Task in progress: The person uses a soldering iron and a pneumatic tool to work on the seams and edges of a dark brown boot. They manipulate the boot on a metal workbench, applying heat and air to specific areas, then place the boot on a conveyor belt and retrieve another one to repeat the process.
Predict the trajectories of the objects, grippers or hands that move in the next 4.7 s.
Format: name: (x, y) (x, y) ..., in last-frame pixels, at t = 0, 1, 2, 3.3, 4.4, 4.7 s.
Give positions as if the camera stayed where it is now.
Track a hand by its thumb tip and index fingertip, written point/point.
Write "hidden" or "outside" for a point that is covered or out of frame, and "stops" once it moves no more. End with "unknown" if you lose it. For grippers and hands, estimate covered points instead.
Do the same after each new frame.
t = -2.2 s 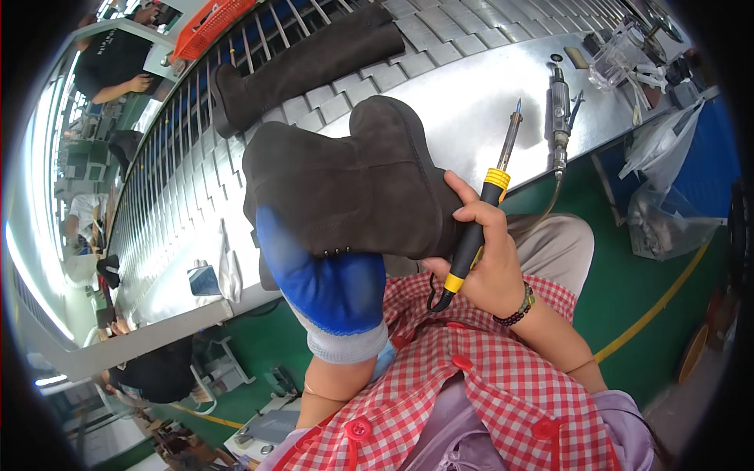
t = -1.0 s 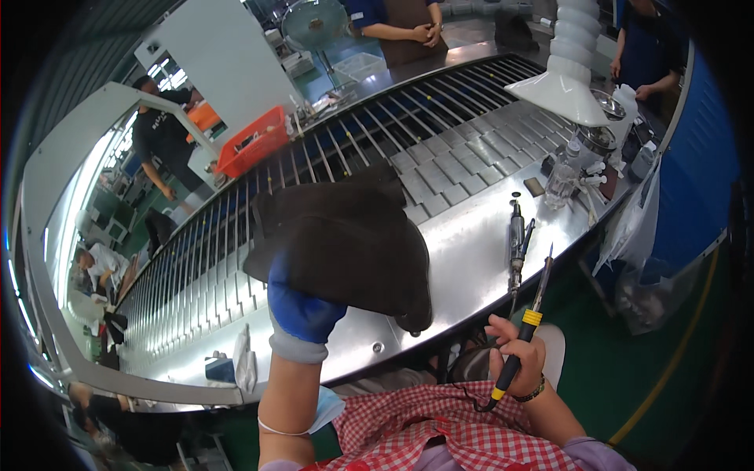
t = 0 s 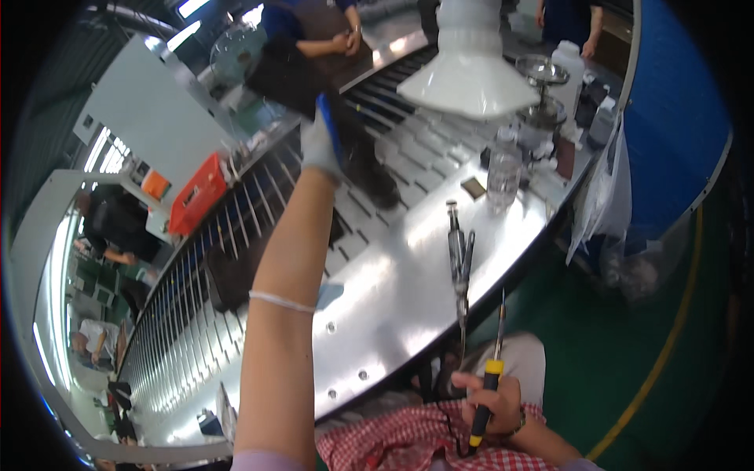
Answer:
dark brown tall boot: (330, 118) (341, 191) stops
dark brown tall boot: (242, 273) (261, 264) (160, 266) (281, 367) (277, 426) (307, 410)
black and yellow soldering iron: (491, 374) (471, 380) (466, 387) (458, 401) (460, 416) (451, 416)
left hand: (317, 83)/(326, 95) (314, 256)/(293, 240) (121, 262)/(119, 252) (199, 383)/(227, 368) outside/(218, 451) (281, 467)/(272, 447)
right hand: (466, 400)/(475, 396) (445, 406)/(451, 403) (443, 409)/(445, 412) (427, 426)/(439, 425) (425, 440)/(439, 440) (419, 442)/(433, 442)

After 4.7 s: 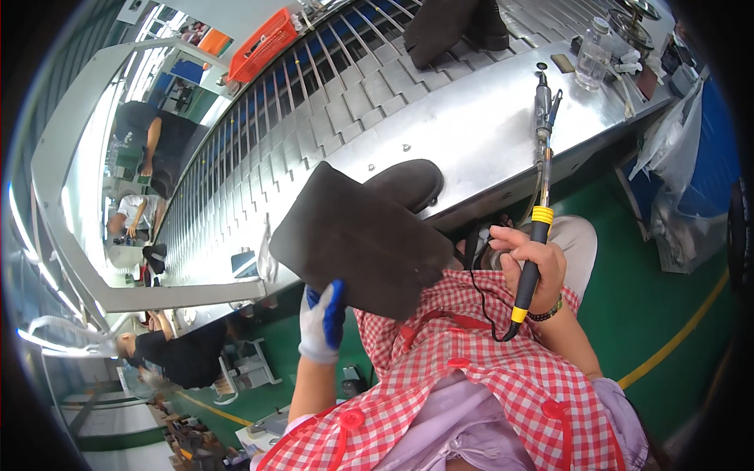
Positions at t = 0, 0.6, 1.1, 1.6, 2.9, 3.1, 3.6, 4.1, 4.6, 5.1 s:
dark brown tall boot: (359, 241) (328, 212) (322, 223) (333, 206) (318, 213) (317, 225) (313, 229) (310, 229) (314, 224) (317, 228)
black and yellow soldering iron: (541, 227) (531, 217) (535, 195) (532, 191) (447, 171) (478, 155) (465, 193) (455, 198) (485, 225) (482, 216)
left hand: (327, 286)/(321, 265) (262, 229)/(274, 205) (302, 203)/(289, 195) (320, 193)/(289, 191) (231, 241)/(248, 232) (228, 241)/(246, 227) (236, 247)/(247, 220) (237, 242)/(244, 213) (260, 224)/(257, 203) (287, 216)/(268, 202)
right hand: (499, 256)/(518, 253) (494, 245)/(510, 238) (510, 237)/(523, 220) (573, 233)/(539, 190) (444, 209)/(438, 194) (448, 215)/(464, 182) (482, 205)/(471, 200) (471, 211)/(459, 202) (501, 238)/(491, 232) (497, 229)/(486, 222)

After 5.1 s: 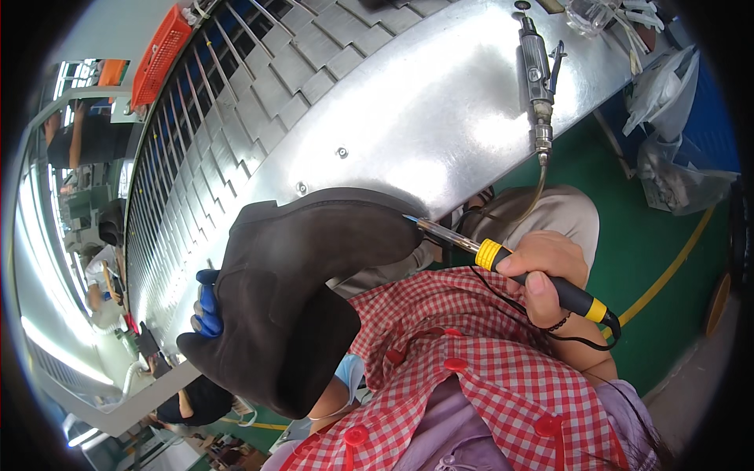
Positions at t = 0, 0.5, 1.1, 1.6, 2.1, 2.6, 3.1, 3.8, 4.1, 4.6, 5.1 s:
dark brown tall boot: (283, 294) (283, 292) (280, 283) (276, 283) (269, 278) (281, 239) (252, 293) (292, 272) (282, 250) (268, 216) (263, 218)
black and yellow soldering iron: (501, 259) (495, 266) (499, 261) (478, 252) (486, 289) (528, 262) (215, 330) (158, 244) (151, 249) (121, 213) (109, 218)
silver pneumatic grinder: (537, 73) (537, 73) (537, 73) (537, 73) (537, 73) (537, 73) (537, 73) (538, 75) (528, 69) (548, 212) (503, 220)
left hand: (241, 299)/(212, 280) (253, 290)/(216, 278) (260, 291)/(229, 278) (253, 290)/(226, 277) (273, 272)/(243, 256) (215, 289)/(205, 258) (271, 400)/(238, 332) (185, 248)/(184, 239) (185, 235)/(186, 231) (158, 203)/(161, 177) (147, 187)/(156, 163)
right hand: (523, 281)/(506, 268) (511, 290)/(498, 277) (510, 289)/(501, 273) (489, 273)/(481, 262) (490, 309)/(486, 299) (467, 317)/(466, 305) (269, 390)/(209, 388) (542, 69)/(566, 51) (524, 73)/(558, 48) (551, 254)/(525, 196) (486, 300)/(490, 192)

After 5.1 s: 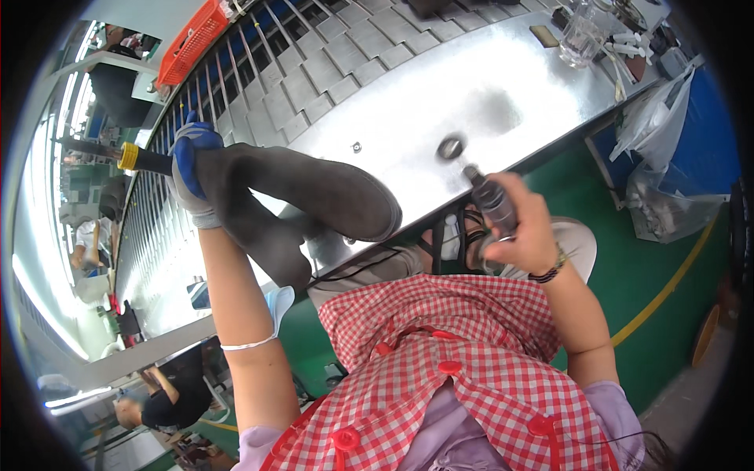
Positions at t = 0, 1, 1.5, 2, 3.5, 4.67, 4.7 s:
silver pneumatic grinder: (492, 203) (450, 228) (445, 232) (443, 233) (445, 231) (434, 248) (434, 251)
right hand: (478, 260)/(482, 181) (437, 259)/(450, 212) (433, 263)/(445, 217) (433, 262)/(444, 217) (429, 260)/(444, 217) (424, 276)/(435, 233) (423, 282)/(432, 239)

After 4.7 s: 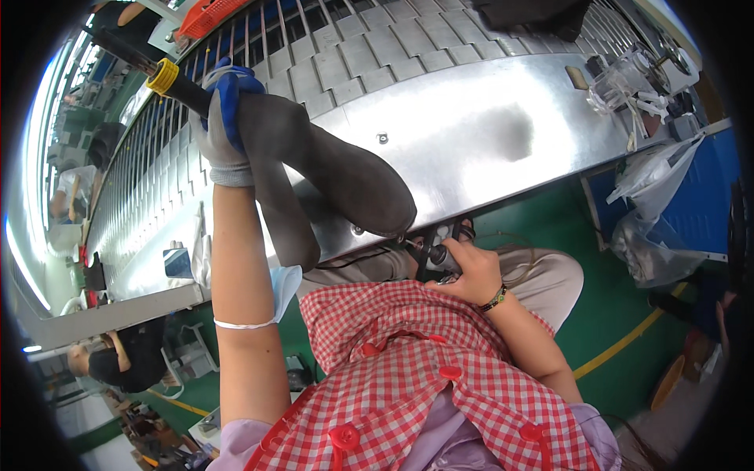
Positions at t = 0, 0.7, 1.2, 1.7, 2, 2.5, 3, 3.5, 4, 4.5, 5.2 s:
dark brown tall boot: (306, 159) (289, 186) (288, 208) (286, 200) (287, 201) (288, 201) (287, 202) (278, 225) (274, 216) (267, 213) (266, 210)
black and yellow soldering iron: (171, 82) (177, 105) (158, 144) (157, 138) (158, 136) (159, 137) (155, 139) (140, 184) stops
silver pneumatic grinder: (442, 256) (475, 266) (460, 242) (448, 247) (441, 248) (438, 248) (434, 254) (450, 261) (433, 259) (423, 257) (417, 261)
left hand: (217, 87)/(228, 64) (205, 119)/(210, 100) (184, 162)/(181, 156) (183, 156)/(181, 153) (182, 152)/(182, 149) (185, 150)/(186, 148) (181, 155)/(182, 149) (168, 195)/(184, 175) (169, 183)/(184, 167) (164, 179)/(187, 160) (163, 182)/(185, 163)
right hand: (428, 284)/(445, 242) (449, 292)/(477, 248) (433, 263)/(463, 223) (425, 269)/(454, 230) (419, 269)/(450, 230) (416, 270)/(449, 234) (412, 274)/(445, 240) (417, 280)/(455, 238) (407, 279)/(444, 243) (395, 277)/(436, 240) (387, 282)/(430, 244)

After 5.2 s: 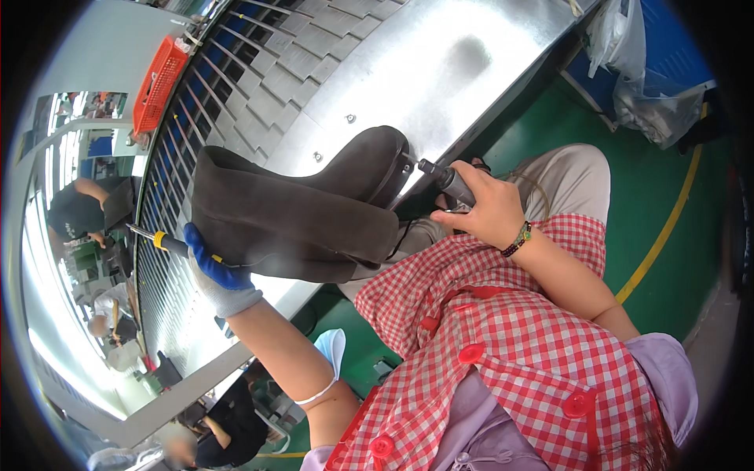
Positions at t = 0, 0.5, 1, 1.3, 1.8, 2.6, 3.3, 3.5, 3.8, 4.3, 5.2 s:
dark brown tall boot: (295, 212) (294, 215) (292, 218) (292, 220) (291, 225) (278, 222) (307, 261) (303, 269) (249, 301) (223, 285) (266, 225)
black and yellow soldering iron: (164, 241) (161, 247) (161, 251) (162, 253) (162, 257) (165, 252) (190, 314) (195, 362) (219, 458) outside (426, 179)
silver pneumatic grinder: (450, 184) (443, 199) (438, 204) (434, 210) (419, 234) (454, 99) stops
left hand: (189, 228)/(203, 205) (188, 234)/(200, 212) (187, 237)/(200, 213) (188, 240)/(200, 217) (188, 243)/(200, 221) (185, 236)/(195, 217) (228, 309)/(222, 287) (228, 350)/(214, 331) (249, 434)/(241, 433) outside (393, 323)/(380, 283)
right hand: (433, 219)/(454, 166) (428, 232)/(448, 180) (424, 238)/(444, 186) (421, 244)/(440, 191) (413, 268)/(424, 213) (414, 147)/(415, 107) (380, 272)/(378, 243) (373, 281)/(361, 259) (138, 278)/(153, 276) (123, 289)/(144, 281) (426, 228)/(413, 232)

